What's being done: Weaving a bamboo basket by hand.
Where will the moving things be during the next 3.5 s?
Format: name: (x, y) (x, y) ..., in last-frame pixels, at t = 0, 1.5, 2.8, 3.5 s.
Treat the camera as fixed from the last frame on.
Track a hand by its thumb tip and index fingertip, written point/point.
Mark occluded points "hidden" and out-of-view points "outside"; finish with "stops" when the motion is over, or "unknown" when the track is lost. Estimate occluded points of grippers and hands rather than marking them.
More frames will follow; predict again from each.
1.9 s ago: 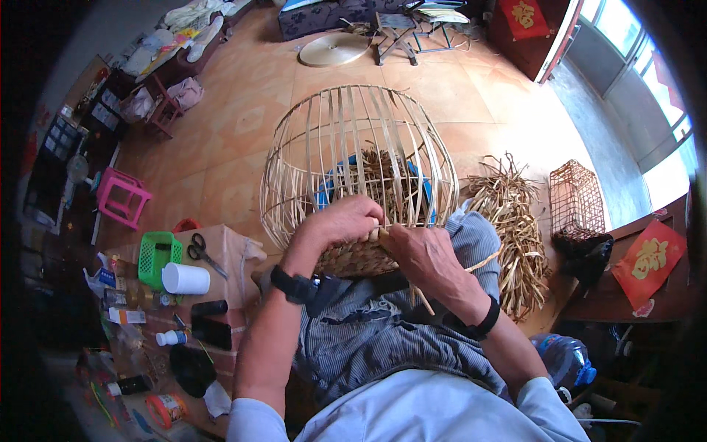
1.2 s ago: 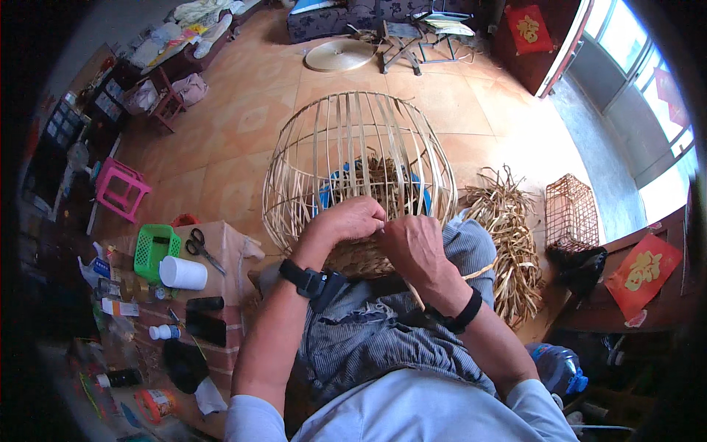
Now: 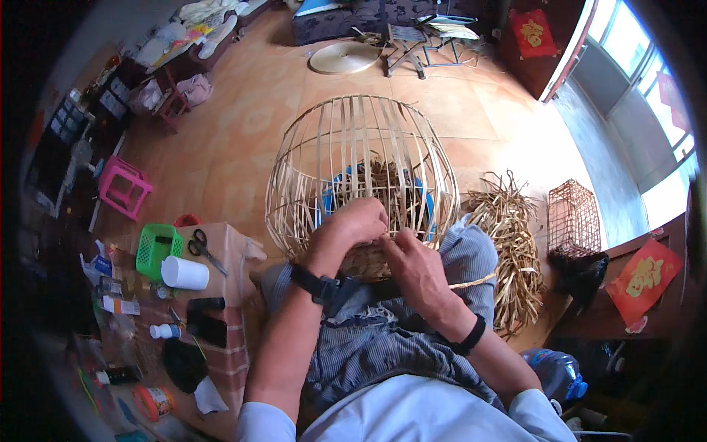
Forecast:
round bamboo basket frame: (362, 183) (378, 182) (368, 182) (369, 182)
long dried weaving strand: (466, 284) (461, 283) (391, 204) (392, 203)
left hand: (378, 230)/(381, 226) (367, 228)/(371, 227) (372, 220)/(375, 195) (374, 218)/(369, 206)
right hand: (393, 260)/(383, 238) (377, 272)/(379, 260) (391, 224)/(396, 225) (404, 208)/(412, 195)

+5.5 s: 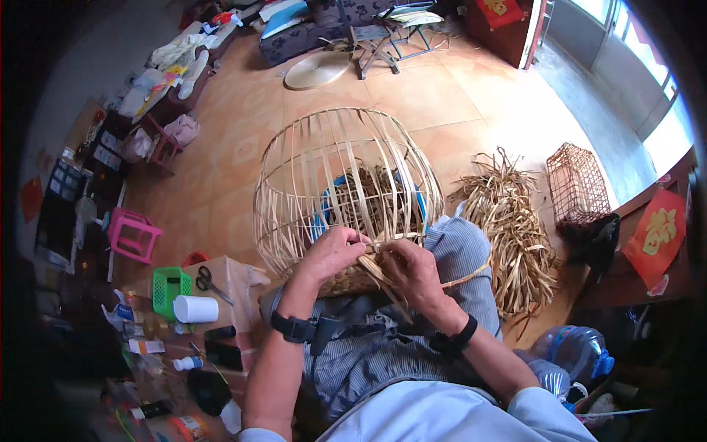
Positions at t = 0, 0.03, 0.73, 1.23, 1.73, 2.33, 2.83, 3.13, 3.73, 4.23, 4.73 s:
long dried weaving strand: (455, 282) (455, 282) (454, 281) (455, 283) (456, 283) (464, 283) (469, 280) (468, 281) (406, 255) (399, 257) (418, 239)
short thick dried weaving strand: (384, 284) (384, 284) (384, 289) (383, 287) (405, 318) (399, 309) (391, 294) (391, 294) (388, 284) (388, 265) (399, 231)
left hand: (366, 247)/(365, 250) (365, 247)/(364, 250) (375, 232)/(352, 259) (365, 235)/(357, 239) (359, 251)/(355, 244) (361, 254)/(357, 247) (363, 252)/(360, 245) (363, 253)/(359, 246) (334, 245)/(347, 227) (363, 259)/(372, 239) (372, 254)/(369, 241)
right hand: (386, 258)/(385, 249) (387, 258)/(386, 249) (377, 262)/(375, 244) (370, 262)/(378, 252) (367, 260)/(367, 251) (368, 262)/(375, 252) (378, 270)/(383, 264) (380, 273)/(389, 267) (414, 262)/(426, 253) (404, 275)/(402, 286) (383, 253)/(383, 254)

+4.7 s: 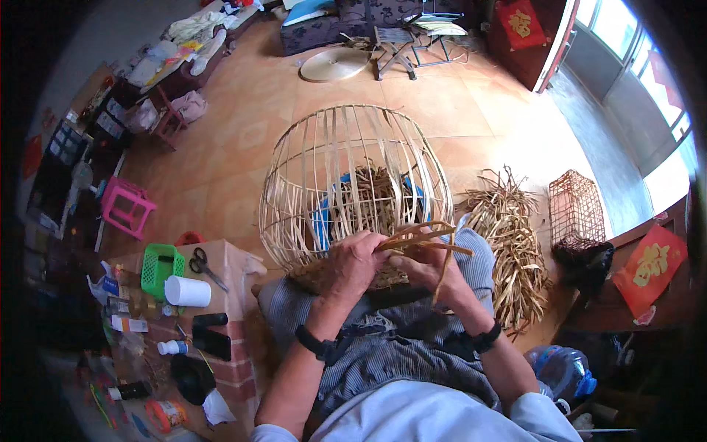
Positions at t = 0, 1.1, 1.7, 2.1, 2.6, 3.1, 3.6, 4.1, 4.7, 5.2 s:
long dried weaving strand: (433, 244) (400, 236) (400, 235) (398, 239) (398, 239) (387, 223) (391, 239) (419, 230) (433, 251) (457, 261)
short thick dried weaving strand: (418, 234) (384, 220) (405, 223) (430, 274) (431, 281) (393, 292) (393, 292) (393, 292) (393, 292) (381, 290)
left hand: (384, 254)/(383, 240) (388, 261)/(383, 247) (392, 252)/(391, 240) (401, 263)/(393, 240) (386, 249)/(381, 249) (353, 247)/(351, 245) (324, 241)/(336, 233) (304, 265)/(313, 254) (326, 263)/(339, 243) (345, 263)/(349, 247)
right hand: (400, 254)/(398, 254) (400, 221)/(403, 218) (416, 235)/(423, 220) (427, 247)/(428, 240) (419, 233)/(420, 229) (407, 221)/(400, 228) (398, 240)/(401, 248) (433, 224)/(414, 243) (436, 264)/(441, 275) (371, 274)/(388, 256)

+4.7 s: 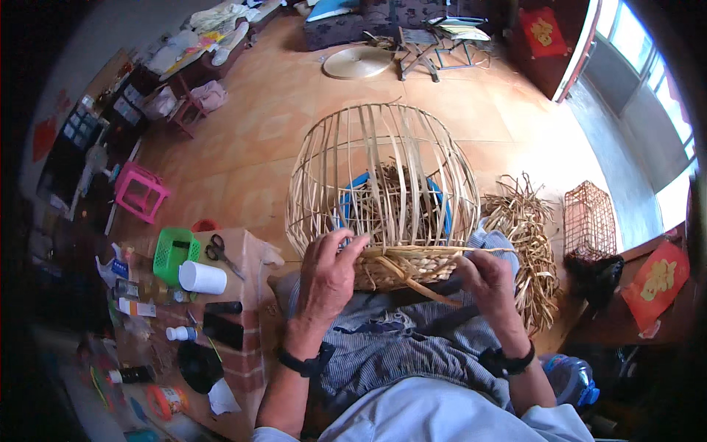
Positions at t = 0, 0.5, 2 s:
long dried weaving strand: (453, 250) (477, 260) (497, 268)
short thick dried weaving strand: (418, 286) (409, 283) (398, 266)
left hand: (348, 258)/(363, 238) (367, 258)/(371, 242) (380, 261)/(378, 251)
right hand: (456, 263)/(460, 274) (392, 270)/(410, 253) (419, 251)/(405, 247)

